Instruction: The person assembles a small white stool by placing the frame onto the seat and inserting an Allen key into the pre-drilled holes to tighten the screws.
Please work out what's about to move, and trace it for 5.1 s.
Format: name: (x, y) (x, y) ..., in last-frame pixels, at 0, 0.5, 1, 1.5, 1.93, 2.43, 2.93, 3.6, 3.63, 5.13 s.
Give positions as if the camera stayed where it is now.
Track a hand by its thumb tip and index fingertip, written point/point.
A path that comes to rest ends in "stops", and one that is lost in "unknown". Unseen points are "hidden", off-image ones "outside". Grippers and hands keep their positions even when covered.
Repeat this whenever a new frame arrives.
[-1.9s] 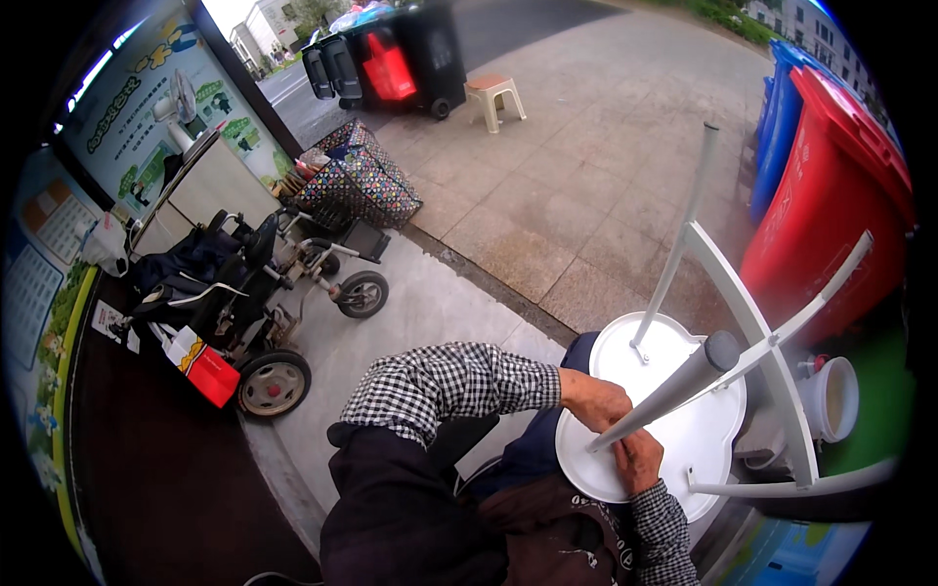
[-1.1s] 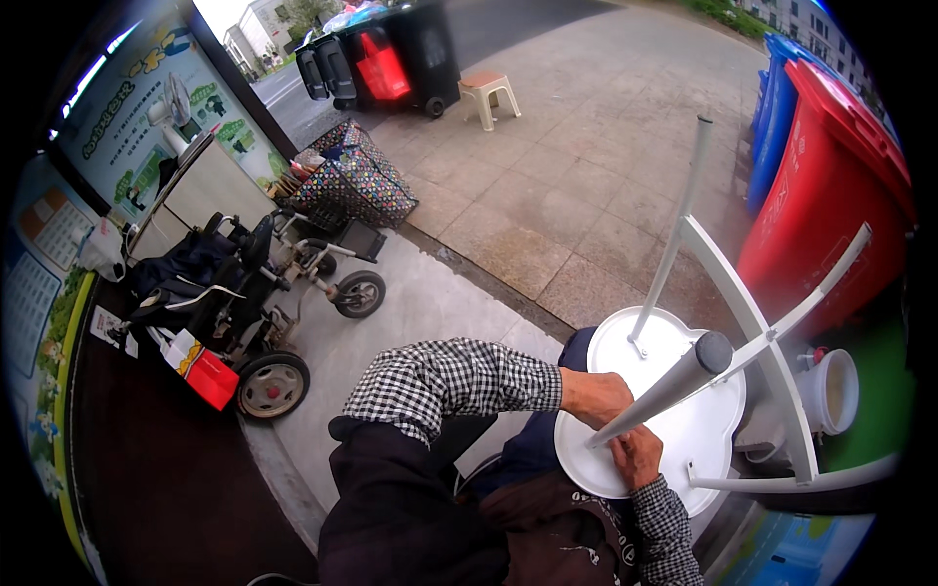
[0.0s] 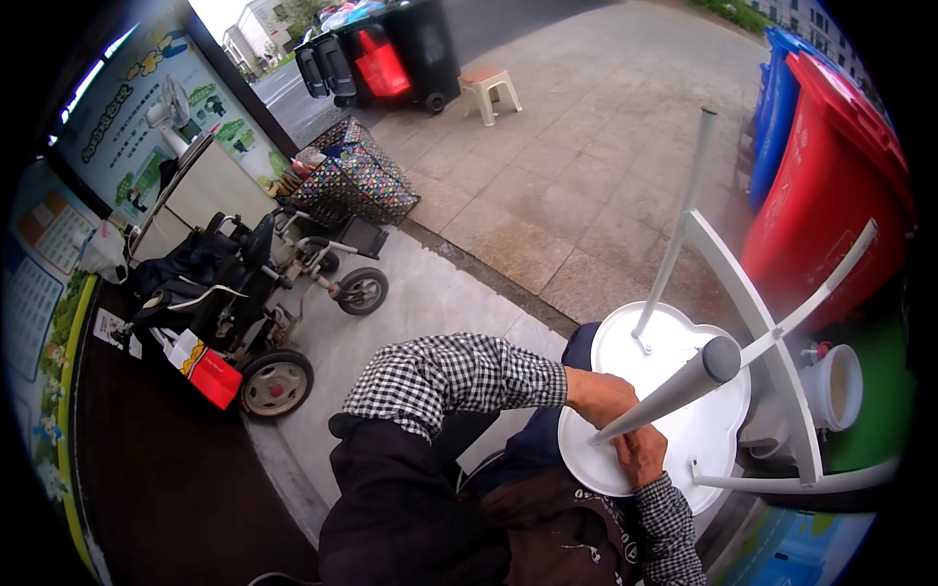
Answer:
left hand: (617, 438)/(624, 425) (615, 432)/(628, 423) (630, 424)/(628, 426) (617, 438)/(630, 426) (617, 438)/(629, 427) (623, 431)/(627, 424) (628, 422)/(635, 414) (613, 371)/(611, 377) (612, 368)/(610, 374) (664, 276)/(670, 283)
right hand: (618, 434)/(620, 428) (616, 431)/(619, 426) (614, 435)/(618, 430) (616, 433)/(622, 429) (616, 433)/(619, 425) (614, 434)/(620, 429) (618, 435)/(624, 421) (629, 419)/(635, 418) (634, 417)/(638, 416) (597, 415)/(612, 428)

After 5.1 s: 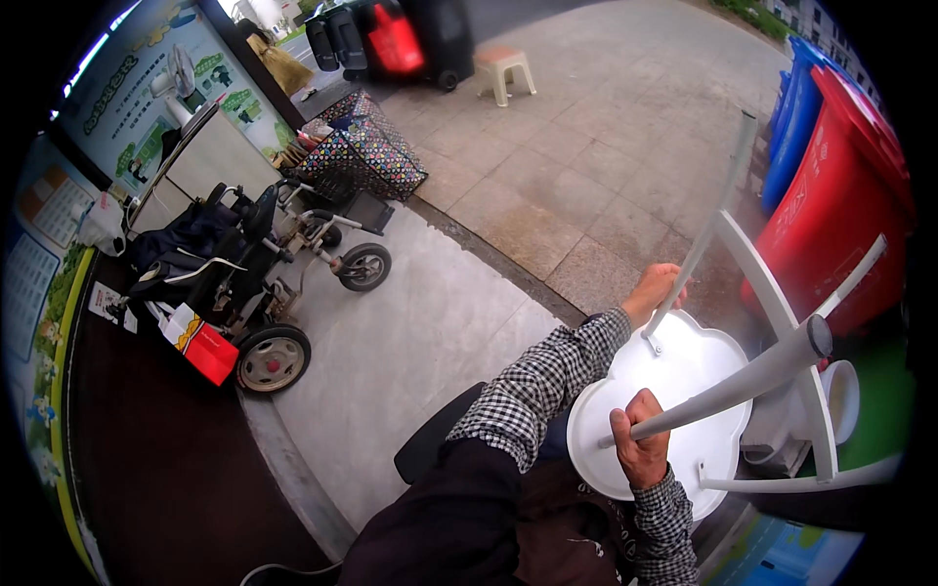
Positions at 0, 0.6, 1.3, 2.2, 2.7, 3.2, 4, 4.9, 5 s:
small white stool: (696, 393) (702, 414) (705, 416) (704, 415) (677, 410) (670, 420) stops
Allen key: hidden hidden (683, 414) (661, 411) (643, 402) (619, 444) (634, 440) (638, 430) (638, 428)
left hand: (683, 273)/(688, 281) (655, 322)/(666, 334) (661, 392)/(669, 407) (638, 410)/(648, 415) (633, 403)/(640, 394) (615, 445)/(618, 439) (626, 445)/(617, 444) stops
right hand: (612, 413)/(627, 428) (756, 446)/(759, 464) (766, 454)/(761, 464) (758, 440)/(758, 442) (625, 437)/(627, 431) (623, 452)/(627, 442) (646, 442)/(641, 438) (648, 443)/(646, 426) (648, 442)/(647, 425)

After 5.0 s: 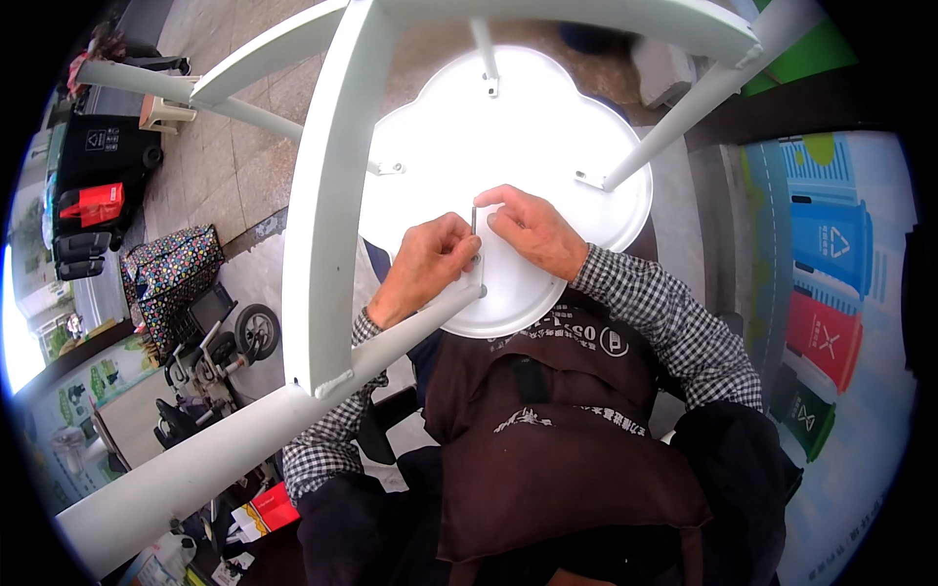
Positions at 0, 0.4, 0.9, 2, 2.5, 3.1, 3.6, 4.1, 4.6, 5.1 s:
small white stool: (495, 173) (496, 173) (495, 173) (485, 167) (486, 165) (487, 168) (483, 166) (478, 167) (460, 150) (461, 150)
Allen key: (473, 221) (463, 223) (464, 235) (459, 270) (466, 268) (465, 273) (449, 243) (447, 251) (445, 258) hidden
left hand: (476, 242)/(468, 250) (474, 241)/(469, 232) (461, 250)/(458, 212) (451, 298)/(438, 296) (458, 302)/(469, 287) (463, 298)/(463, 294) (426, 254)/(428, 263) (466, 230)/(468, 222) (462, 226)/(459, 235) (468, 248)/(466, 245)
right hand: (498, 221)/(481, 207) (496, 222)/(485, 213) (473, 269)/(483, 249) (475, 262)/(481, 251) (478, 259)/(481, 250) (476, 264)/(479, 253) (474, 259)/(478, 244) (482, 255)/(484, 244) (482, 251)/(484, 241) (488, 248)/(491, 239)

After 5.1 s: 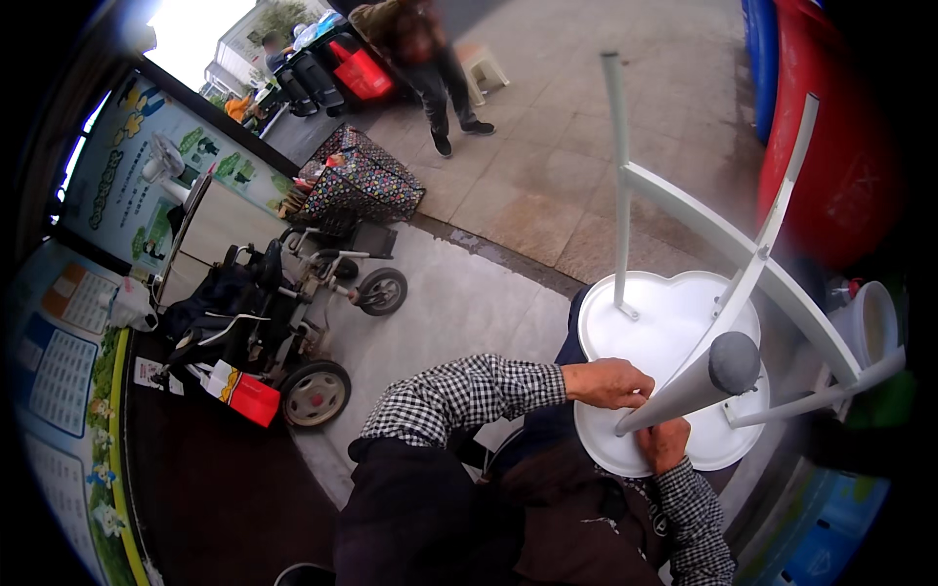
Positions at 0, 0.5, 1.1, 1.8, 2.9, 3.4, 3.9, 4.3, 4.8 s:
left hand: (641, 405)/(637, 402) (620, 411)/(620, 398) (634, 414)/(648, 407) (622, 413)/(640, 405) (629, 421)/(646, 410) (651, 408)/(652, 408) (635, 423)/(642, 406) (637, 428)/(646, 421) (647, 429)/(658, 413)

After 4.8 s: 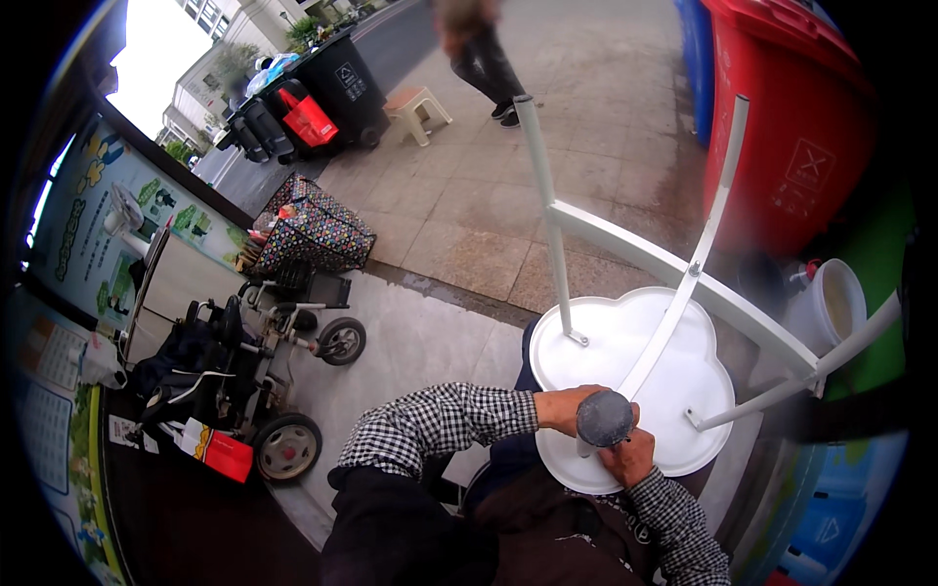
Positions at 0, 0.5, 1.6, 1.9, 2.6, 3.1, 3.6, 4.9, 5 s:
left hand: (609, 448)/(618, 430) (592, 439)/(613, 422) (613, 436)/(618, 426) (605, 427)/(613, 430) (603, 440)/(613, 435) (603, 443)/(610, 432) (614, 441)/(627, 424) (622, 435)/(626, 423) (620, 435)/(623, 428)

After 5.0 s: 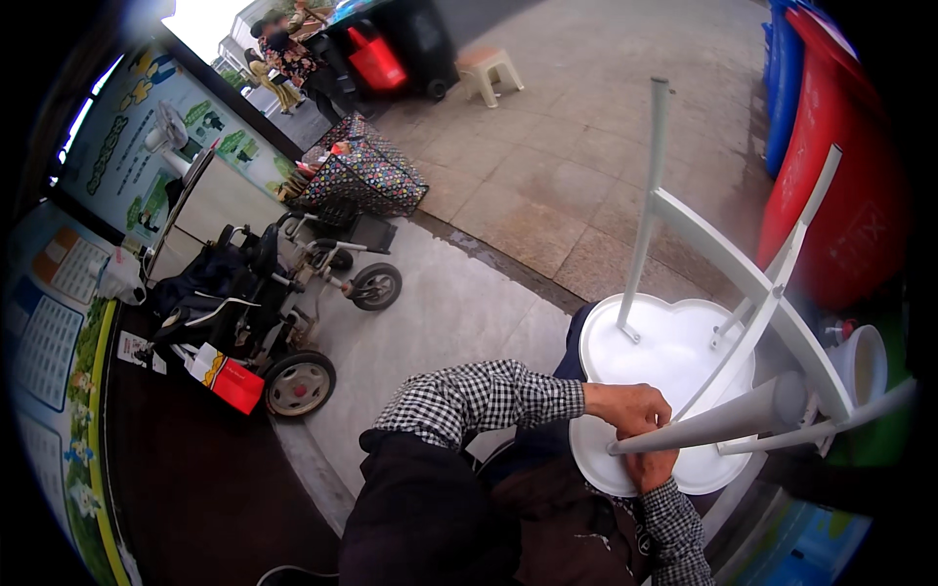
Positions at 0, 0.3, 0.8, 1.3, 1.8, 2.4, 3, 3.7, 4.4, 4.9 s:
small white stool: (692, 371) (689, 377) (674, 387) (676, 391) (692, 383) (697, 373) (696, 385) (703, 394) (709, 396) (687, 395)
Allen key: hidden hidden (652, 375) (632, 379) hidden hidden hidden hidden (654, 370) (641, 408)
left hand: (653, 441)/(656, 434) (648, 440)/(656, 436) (640, 391)/(647, 391) (629, 375)/(639, 376) (606, 244)/(612, 233) (640, 238)/(653, 265) (642, 231)/(650, 254) (638, 312)/(651, 335) (626, 365)/(641, 383) (633, 398)/(639, 398)
right hand: (622, 441)/(633, 422) (624, 442)/(639, 420) (630, 434)/(636, 428) (631, 433)/(639, 428) (633, 438)/(636, 428) (657, 416)/(659, 418) (624, 434)/(644, 424) (748, 446)/(750, 449) (769, 444)/(782, 443) (638, 421)/(643, 410)

